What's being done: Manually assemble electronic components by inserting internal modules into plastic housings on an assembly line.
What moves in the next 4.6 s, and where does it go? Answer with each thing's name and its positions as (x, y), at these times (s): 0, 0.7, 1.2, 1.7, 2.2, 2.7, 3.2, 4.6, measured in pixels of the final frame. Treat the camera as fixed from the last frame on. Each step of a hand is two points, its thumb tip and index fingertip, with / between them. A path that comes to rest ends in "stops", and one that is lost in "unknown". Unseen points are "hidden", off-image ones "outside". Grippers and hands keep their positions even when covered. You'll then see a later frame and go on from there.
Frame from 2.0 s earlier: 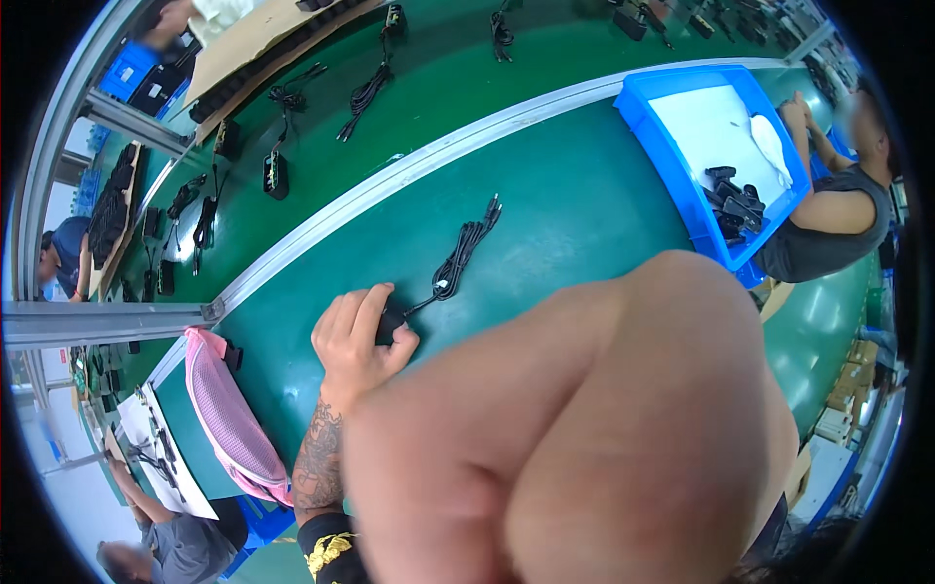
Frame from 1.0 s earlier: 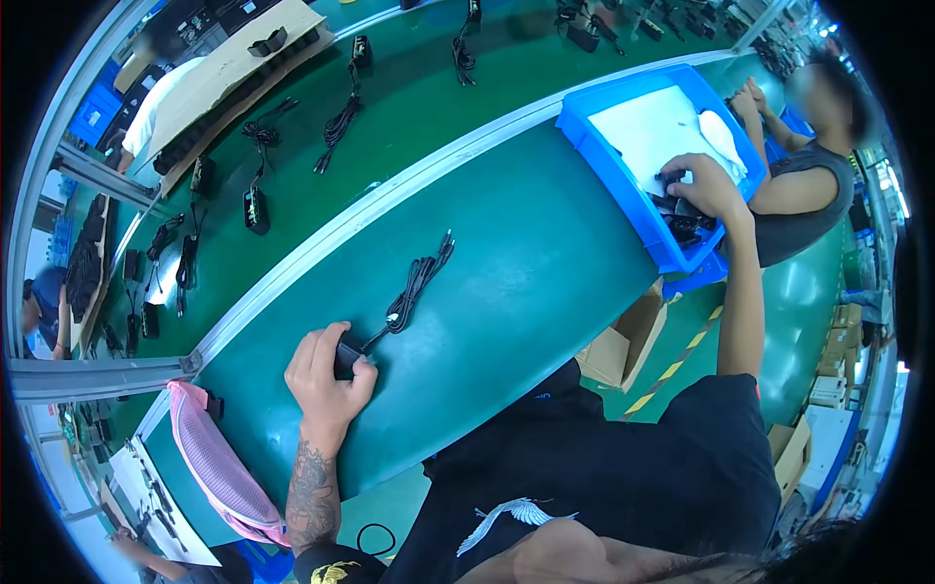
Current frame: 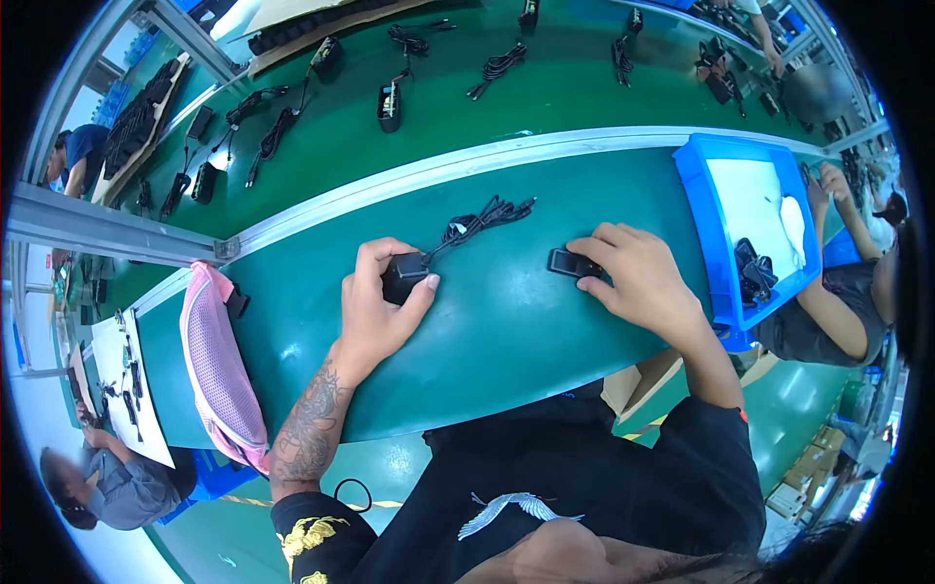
black power adapter with bundled cable: (406, 276) (393, 267) (387, 273) (400, 280) (407, 281) (409, 287) (407, 287) (423, 293)
black housing cover with plug prongs: (573, 264) (445, 259) (437, 275) (428, 279) (423, 284) (424, 284) (423, 284) (440, 314)
left hand: (428, 280)/(405, 245) (402, 262)/(399, 238) (400, 263)/(397, 238) (391, 251)/(400, 236) (407, 266)/(408, 243) (435, 285)/(408, 255) (435, 288)/(405, 259) (433, 303)/(436, 262)
right hand: (592, 276)/(583, 246) (449, 288)/(436, 245) (445, 296)/(428, 260) (437, 312)/(423, 277) (427, 316)/(421, 281) (427, 324)/(426, 293) (428, 330)/(427, 295) (429, 351)/(418, 304)

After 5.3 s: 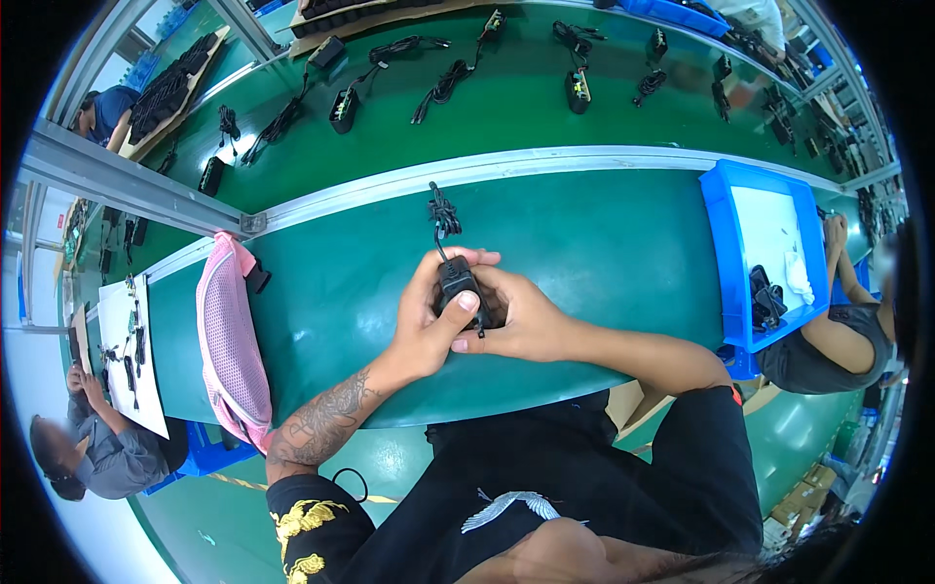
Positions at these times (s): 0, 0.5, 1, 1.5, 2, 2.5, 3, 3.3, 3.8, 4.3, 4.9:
black power adapter with bundled cable: (457, 285) (456, 298) (473, 273) (608, 35) (604, 120) stops
open black power adapter with bundled cable: (579, 91) (579, 91) (579, 91) (579, 91) (579, 91) (642, 89) (599, 101) (473, 278) (452, 276) (467, 298) (469, 300)
left hand: (474, 294)/(475, 257) (475, 308)/(478, 269) (461, 274)/(456, 244) (469, 277)/(472, 264) (479, 285)/(484, 270) (476, 283)/(479, 274) (471, 292)/(478, 281) (480, 284)/(494, 271) (477, 291)/(475, 264) (479, 309)/(484, 285) (479, 312)/(487, 288)
right hand: (455, 347)/(447, 298) (458, 355)/(449, 304) (477, 303)/(468, 252) (616, 44)/(620, 52) (633, 89)/(645, 90) (626, 101)/(631, 83) (597, 160)/(612, 110) (476, 346)/(473, 317) (502, 293)/(500, 260) (505, 309)/(498, 297) (506, 313)/(502, 302)

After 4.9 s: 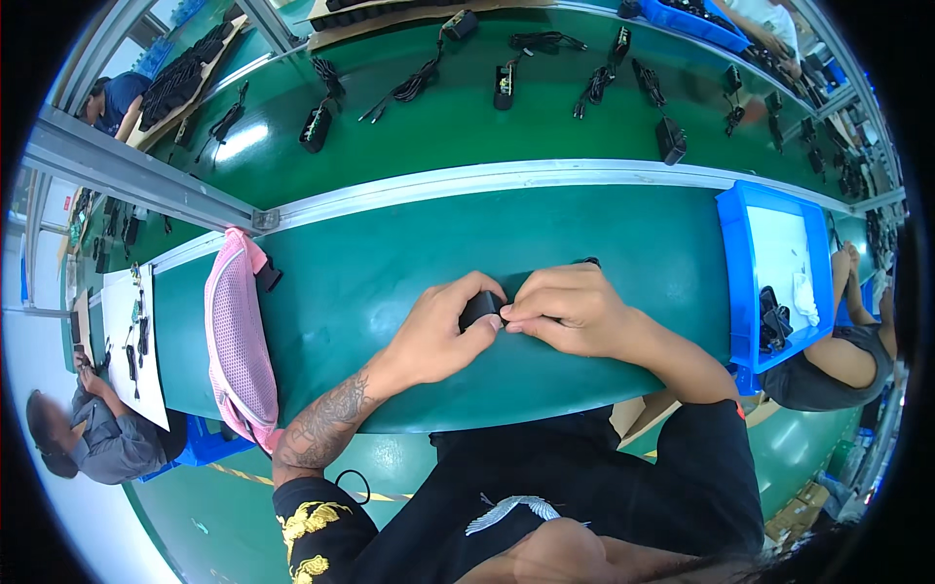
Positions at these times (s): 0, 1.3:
left hand: (490, 323)/(499, 299) (492, 330)/(494, 322)

